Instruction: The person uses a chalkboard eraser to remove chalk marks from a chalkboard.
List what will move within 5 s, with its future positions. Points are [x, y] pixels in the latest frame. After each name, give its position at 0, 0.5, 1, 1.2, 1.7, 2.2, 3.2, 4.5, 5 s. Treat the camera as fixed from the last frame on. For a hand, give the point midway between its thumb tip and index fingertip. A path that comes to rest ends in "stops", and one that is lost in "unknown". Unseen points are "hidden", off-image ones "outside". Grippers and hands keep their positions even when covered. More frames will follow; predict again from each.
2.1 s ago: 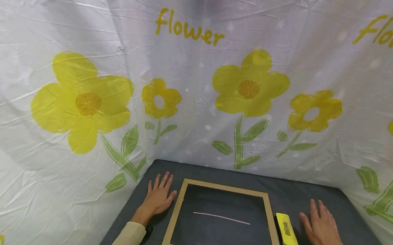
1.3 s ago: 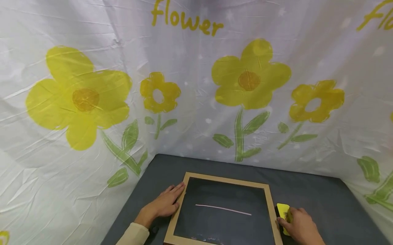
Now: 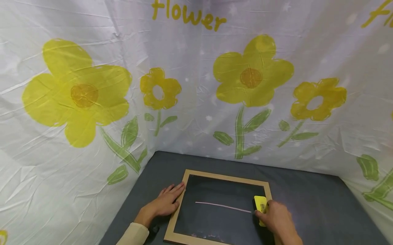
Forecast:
yellow chalkboard eraser: [262, 211] [260, 210] [251, 208] [245, 206] [232, 203] [218, 201] [198, 199] [207, 200] [219, 203]
right hand: [257, 211] [253, 212] [244, 209] [239, 207] [226, 202] [211, 199] [190, 196] [201, 198] [214, 200]

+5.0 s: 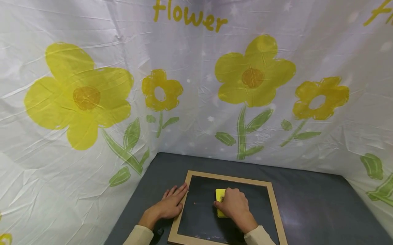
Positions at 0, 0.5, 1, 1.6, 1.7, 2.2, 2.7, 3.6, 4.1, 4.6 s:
yellow chalkboard eraser: [222, 203] [234, 206] [248, 208] [262, 211] [264, 212] [268, 212] [266, 212] [250, 209] [241, 207] [232, 206]
right hand: [217, 201] [229, 203] [242, 207] [256, 209] [258, 209] [262, 210] [259, 211] [244, 208] [234, 205] [226, 203]

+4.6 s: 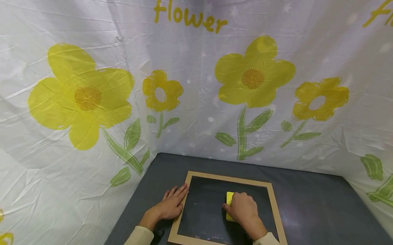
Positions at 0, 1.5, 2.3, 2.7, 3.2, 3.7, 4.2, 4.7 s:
yellow chalkboard eraser: [232, 206] [213, 204] [206, 203] [204, 203] [205, 203] [207, 203] [212, 204] [221, 206]
right hand: [226, 204] [206, 201] [199, 200] [198, 199] [198, 199] [201, 199] [206, 200] [216, 202]

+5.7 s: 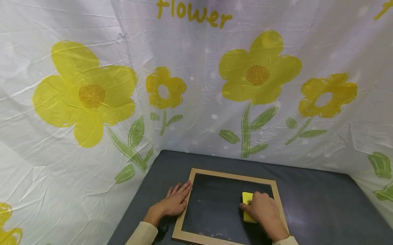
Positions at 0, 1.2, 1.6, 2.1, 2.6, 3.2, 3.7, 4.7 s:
yellow chalkboard eraser: [249, 207] [267, 211] [266, 211] [263, 210] [254, 209] [245, 207] [239, 206] [226, 203]
right hand: [244, 205] [261, 209] [260, 210] [257, 209] [247, 207] [238, 204] [233, 202] [220, 200]

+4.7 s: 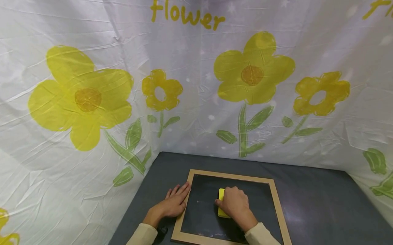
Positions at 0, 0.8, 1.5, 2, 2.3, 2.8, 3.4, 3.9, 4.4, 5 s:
yellow chalkboard eraser: [224, 203] [211, 202] [204, 202] [202, 202] [203, 202] [212, 203] [228, 205] [242, 206] [253, 209] [267, 211]
right hand: [218, 200] [205, 198] [198, 197] [196, 197] [197, 197] [207, 200] [223, 201] [235, 204] [248, 207] [262, 208]

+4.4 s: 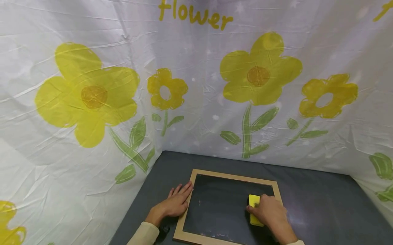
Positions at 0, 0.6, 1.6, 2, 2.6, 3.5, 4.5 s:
yellow chalkboard eraser: [256, 210] [270, 213] [273, 214] [267, 212] [260, 210] [249, 208] [242, 206]
right hand: [251, 208] [265, 210] [266, 212] [261, 211] [253, 208] [242, 205] [235, 201]

